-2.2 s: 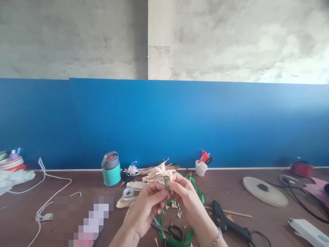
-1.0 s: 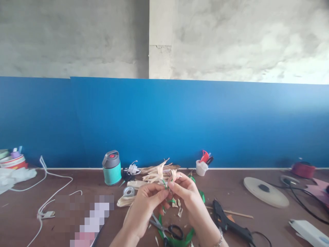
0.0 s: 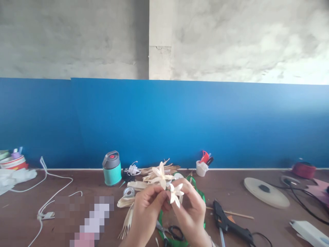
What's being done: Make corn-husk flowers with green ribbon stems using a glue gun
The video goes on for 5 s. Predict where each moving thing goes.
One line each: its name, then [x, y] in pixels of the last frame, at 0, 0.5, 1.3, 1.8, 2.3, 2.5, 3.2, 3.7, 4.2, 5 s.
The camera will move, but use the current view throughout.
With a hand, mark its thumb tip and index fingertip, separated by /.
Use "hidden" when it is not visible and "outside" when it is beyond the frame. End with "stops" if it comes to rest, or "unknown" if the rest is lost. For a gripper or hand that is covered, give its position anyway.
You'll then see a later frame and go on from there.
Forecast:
bunch of two corn-husk flowers with green stems: [168, 185] [166, 183] [164, 177] [154, 171] stops
left hand: [169, 190]/[170, 195] [168, 188]/[169, 191] [166, 184]/[166, 187] [156, 176]/[158, 180] [156, 176]/[158, 181] [157, 176]/[158, 180] [158, 177]/[159, 183] stops
right hand: [171, 193]/[170, 196] [170, 193]/[169, 192] [165, 183]/[162, 184] [155, 190]/[157, 194] stops

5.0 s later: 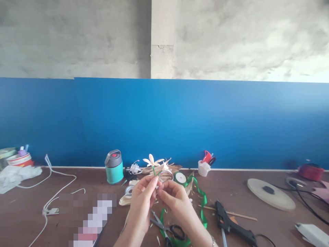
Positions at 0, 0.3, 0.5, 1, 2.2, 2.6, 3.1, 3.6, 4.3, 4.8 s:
bunch of two corn-husk flowers with green stems: [157, 170] [157, 170] [156, 170] [156, 170] [167, 176] [167, 178] [169, 179] [166, 178] [169, 179] [169, 179]
left hand: [160, 176]/[160, 184] [160, 176]/[161, 184] [159, 176]/[161, 184] [159, 176]/[161, 183] [169, 184]/[170, 188] [169, 186]/[171, 188] [172, 187]/[171, 193] [168, 185]/[169, 191] [169, 187]/[170, 196] [170, 188]/[169, 197]
right hand: [156, 188]/[158, 193] [156, 188]/[158, 193] [156, 188]/[158, 193] [156, 188]/[158, 193] [168, 181]/[167, 183] [170, 181]/[168, 181] [172, 179]/[171, 182] [170, 180]/[169, 179] [171, 180]/[170, 183] [170, 180]/[169, 182]

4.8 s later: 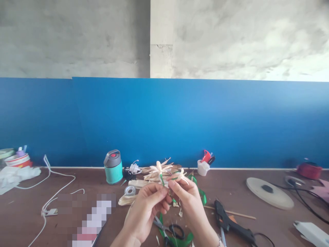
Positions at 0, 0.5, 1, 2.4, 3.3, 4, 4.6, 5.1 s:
bunch of two corn-husk flowers with green stems: [168, 178] [166, 177] [165, 178] [166, 179] [156, 168] [136, 160] [165, 176] [167, 178]
left hand: [169, 187]/[168, 196] [167, 185]/[169, 190] [166, 186]/[168, 192] [169, 191]/[167, 201] [159, 178]/[158, 184] [141, 168]/[141, 170] [165, 190]/[162, 195] [166, 193]/[163, 199]
right hand: [169, 179]/[168, 182] [168, 180]/[171, 185] [164, 184]/[166, 190] [166, 190]/[167, 191] [156, 202]/[153, 200] [183, 197]/[178, 202] [166, 185]/[165, 181] [167, 188]/[167, 190]

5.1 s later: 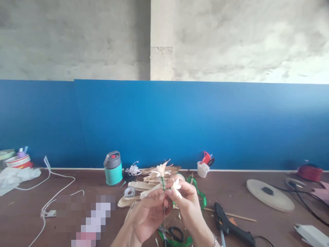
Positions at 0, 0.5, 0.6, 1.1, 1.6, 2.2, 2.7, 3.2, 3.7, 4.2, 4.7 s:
bunch of two corn-husk flowers with green stems: [167, 180] [147, 165] [146, 165] [146, 167] [146, 166] [146, 166] [146, 166] [149, 166] [158, 182] [157, 181] [160, 179]
left hand: [165, 195]/[162, 201] [152, 175]/[150, 176] [151, 175]/[149, 175] [150, 174]/[149, 177] [150, 175]/[148, 176] [149, 175]/[147, 175] [148, 176]/[147, 175] [152, 176]/[151, 177] [156, 187]/[159, 184] [159, 185]/[158, 189] [161, 185]/[160, 189]
right hand: [167, 189]/[166, 192] [169, 180]/[167, 178] [170, 180]/[168, 179] [169, 183]/[168, 185] [168, 183]/[168, 185] [167, 186]/[166, 189] [166, 187]/[166, 192] [164, 201]/[161, 200] [165, 206]/[163, 208] stops

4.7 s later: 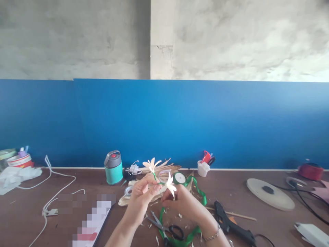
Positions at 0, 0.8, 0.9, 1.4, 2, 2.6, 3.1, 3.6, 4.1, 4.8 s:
bunch of two corn-husk flowers with green stems: [160, 178] [164, 182] [164, 182] [164, 182] [157, 173] [155, 174] [157, 183] [156, 189] [149, 185] [140, 178]
left hand: [161, 184]/[160, 188] [163, 186]/[167, 184] [163, 186]/[167, 182] [163, 185]/[167, 184] [158, 181]/[157, 182] [158, 180]/[159, 181] [159, 184]/[162, 184] [159, 192]/[161, 198] [157, 189]/[159, 194] [151, 183]/[152, 187]

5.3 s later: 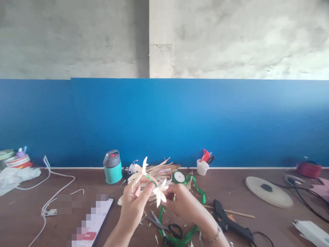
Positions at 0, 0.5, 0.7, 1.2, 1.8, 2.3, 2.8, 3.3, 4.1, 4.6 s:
bunch of two corn-husk flowers with green stems: [149, 181] [157, 180] [157, 176] [163, 175] [164, 177] [163, 176] [137, 163] [139, 170] [158, 174] [157, 185]
left hand: [153, 184]/[154, 186] [156, 184]/[157, 188] [157, 181]/[157, 184] [163, 183]/[163, 189] [166, 184]/[165, 190] [166, 183]/[165, 190] [142, 170]/[142, 172] [145, 175]/[146, 176] [149, 180]/[155, 181] [149, 192]/[153, 199]
right hand: [166, 202]/[164, 205] [166, 201]/[161, 201] [164, 195]/[160, 194] [160, 183]/[160, 179] [163, 185]/[166, 186] [163, 184]/[164, 185] [173, 171]/[172, 179] [179, 169]/[177, 170] [185, 167]/[182, 170] [193, 199]/[189, 198]

